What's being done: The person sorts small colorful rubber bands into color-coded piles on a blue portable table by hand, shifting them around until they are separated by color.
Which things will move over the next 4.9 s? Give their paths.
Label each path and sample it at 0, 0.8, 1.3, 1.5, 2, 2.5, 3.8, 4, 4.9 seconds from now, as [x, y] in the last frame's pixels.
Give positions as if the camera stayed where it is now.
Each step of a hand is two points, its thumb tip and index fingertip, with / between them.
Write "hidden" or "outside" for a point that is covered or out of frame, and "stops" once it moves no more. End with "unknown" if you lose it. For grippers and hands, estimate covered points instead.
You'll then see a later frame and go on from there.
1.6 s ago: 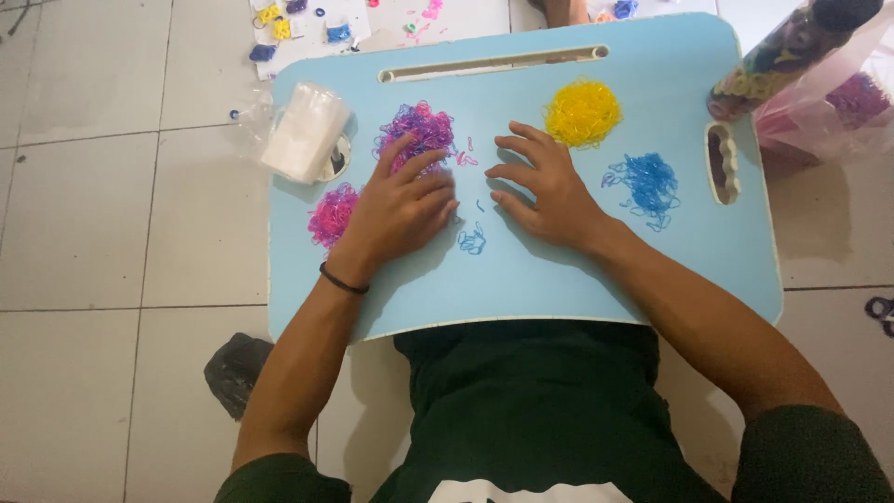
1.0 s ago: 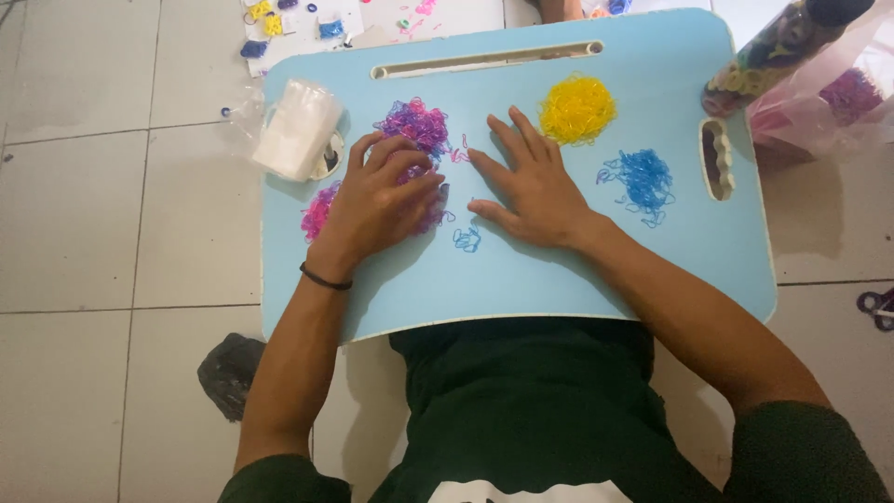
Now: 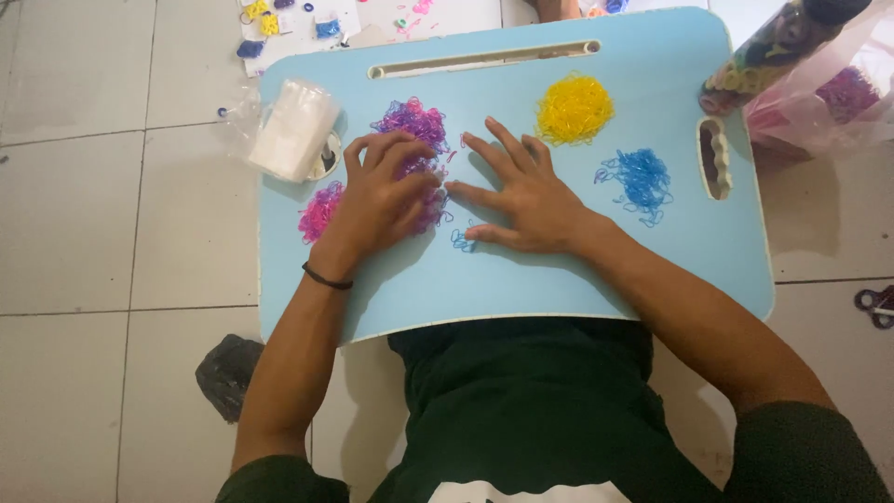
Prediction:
left hand: [429, 191]/[445, 182] [433, 194]/[443, 193] [443, 199]/[457, 172] [420, 176]/[430, 136] [435, 188]/[452, 164] [404, 181]/[401, 174] [439, 190]/[440, 186] [447, 189]/[457, 185] [434, 194]/[439, 183]
right hand: [466, 233]/[443, 191] [489, 206]/[471, 199] [483, 214]/[462, 198] [480, 211]/[465, 192] [480, 210]/[465, 191] [480, 210]/[467, 190] [478, 213]/[466, 191] [479, 213]/[466, 193] [474, 220]/[463, 193]

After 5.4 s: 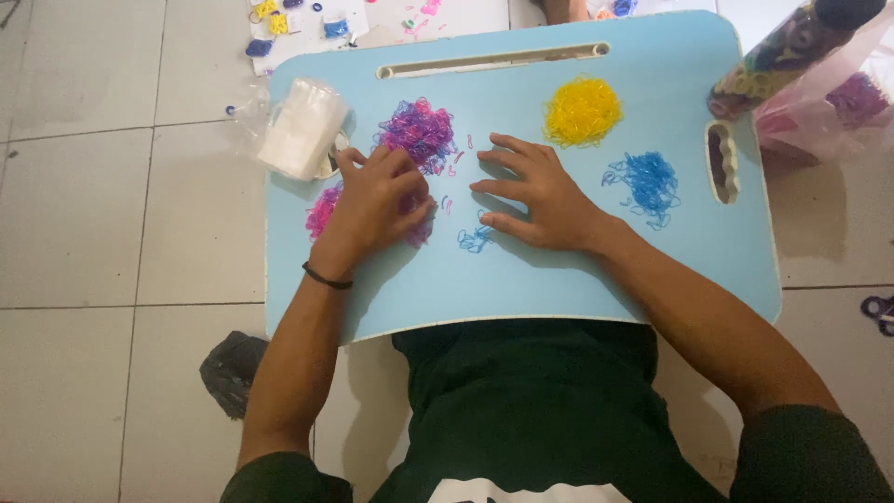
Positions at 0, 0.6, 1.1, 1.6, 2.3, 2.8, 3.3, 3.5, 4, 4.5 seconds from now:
left hand: [428, 203]/[431, 191] [430, 221]/[425, 219] [436, 210]/[456, 189] [420, 184]/[425, 173] [435, 201]/[454, 188] [424, 187]/[435, 174] [433, 189]/[453, 175] [431, 184]/[445, 177] [433, 192]/[449, 190] [427, 187]/[448, 183]
right hand: [479, 221]/[469, 193] [480, 220]/[468, 195] [480, 221]/[467, 193] [479, 218]/[468, 193] [476, 223]/[462, 194] [477, 231]/[466, 210] [477, 227]/[467, 199] [478, 225]/[466, 200] [474, 232]/[457, 186] [471, 242]/[459, 208]

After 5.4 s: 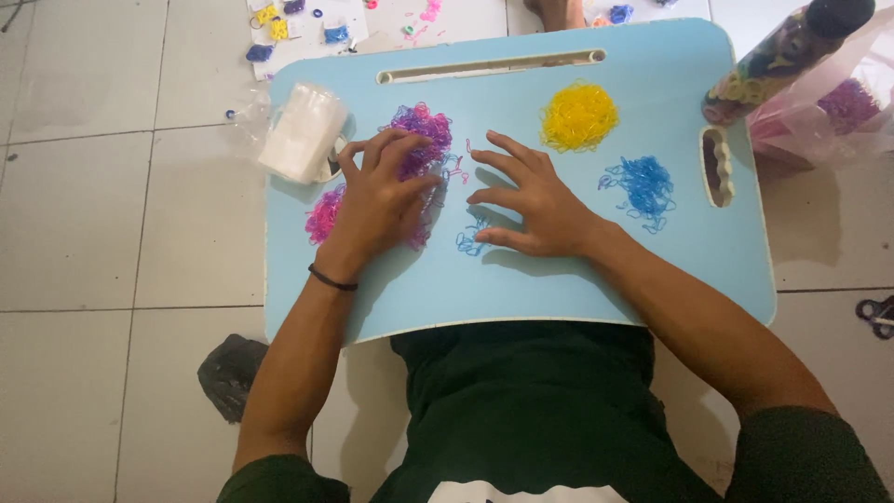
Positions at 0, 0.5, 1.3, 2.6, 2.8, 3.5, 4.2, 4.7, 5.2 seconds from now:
left hand: [426, 183]/[442, 183] [431, 192]/[444, 196] [433, 193]/[459, 196] [433, 209]/[457, 207] [431, 209]/[455, 208] [426, 191]/[446, 178] [449, 189]/[463, 162] [455, 188]/[456, 162] [448, 183]/[455, 172]

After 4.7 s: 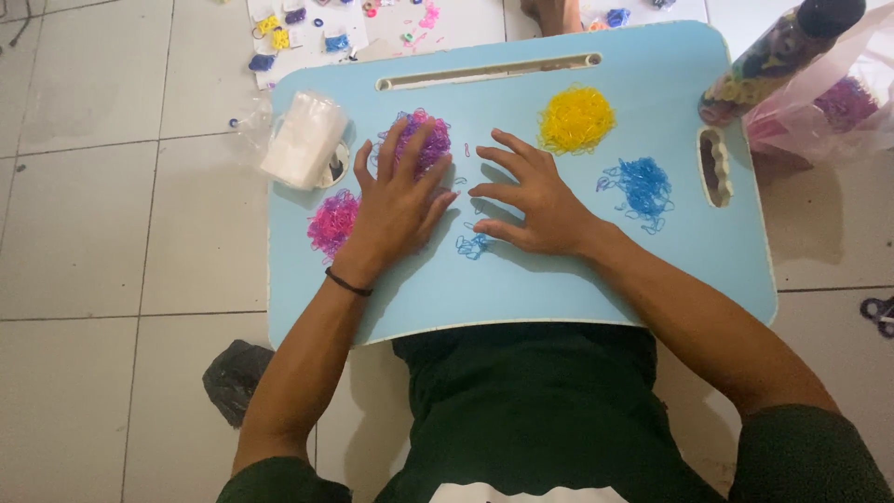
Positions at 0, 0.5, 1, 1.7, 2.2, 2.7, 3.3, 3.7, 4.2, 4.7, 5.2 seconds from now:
left hand: [452, 190]/[453, 165] [445, 185]/[451, 175] [452, 193]/[463, 182] [450, 195]/[468, 185] [439, 190]/[450, 192] [420, 180]/[434, 175] [388, 156]/[407, 138] [382, 152]/[404, 131] [394, 165]/[421, 150] [442, 215]/[455, 180] [433, 207]/[441, 187]
right hand: [470, 228]/[465, 197] [471, 226]/[467, 198] [473, 209]/[478, 192] [472, 217]/[464, 176] [472, 234]/[470, 215] [476, 235]/[460, 206] [480, 259]/[458, 235] [472, 269]/[452, 241] [457, 296]/[426, 239] [458, 270]/[445, 227] [458, 268]/[452, 232]

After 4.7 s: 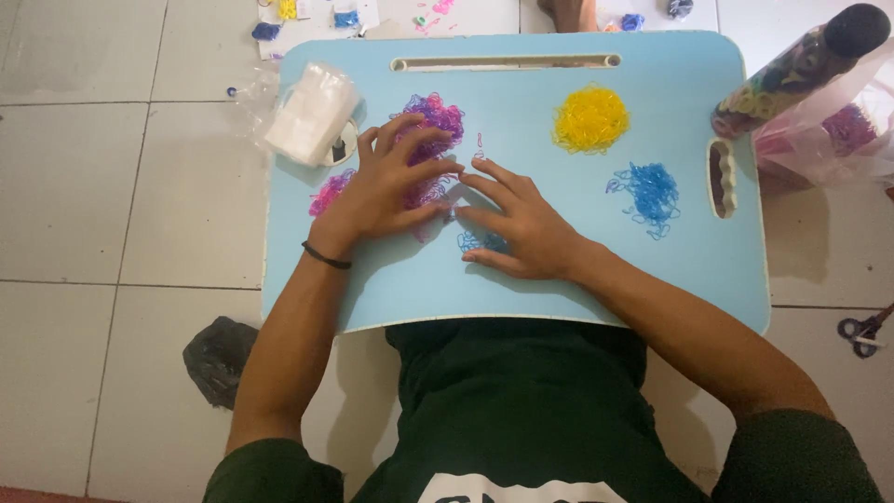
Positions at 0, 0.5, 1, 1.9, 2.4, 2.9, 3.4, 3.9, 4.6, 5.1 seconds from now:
left hand: [449, 203]/[466, 168] [439, 195]/[450, 175] [443, 199]/[449, 198] [456, 197]/[459, 196] [459, 195]/[464, 196] [465, 201]/[470, 202] [450, 212]/[456, 198] [441, 193]/[446, 182] [433, 171]/[435, 165] [433, 171]/[434, 164]
right hand: [462, 260]/[452, 215] [462, 257]/[458, 221] [462, 255]/[455, 219] [463, 251]/[449, 210] [466, 243]/[455, 207] [472, 244]/[466, 220] [463, 257]/[447, 219] [483, 250]/[469, 236] [514, 270]/[491, 250] [630, 215]/[623, 199]

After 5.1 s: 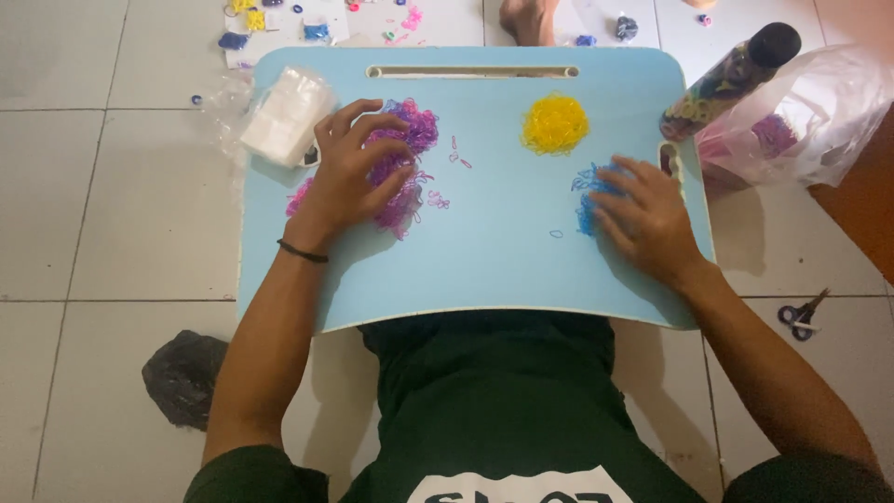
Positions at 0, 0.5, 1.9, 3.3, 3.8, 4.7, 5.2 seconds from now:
single purple rubber band: [577, 183] [571, 182] [565, 184] [535, 190] hidden hidden hidden
left hand: [412, 165]/[413, 158] [411, 166]/[413, 158] [413, 170]/[409, 163] [461, 209]/[469, 198] [414, 168]/[423, 154] [451, 211]/[467, 185] [415, 170]/[422, 150]
right hand: [594, 209]/[588, 194] [573, 176]/[565, 176] [568, 178]/[568, 167] [584, 190]/[578, 173] [443, 267]/[442, 217] [531, 264]/[534, 209] [511, 241]/[506, 182]

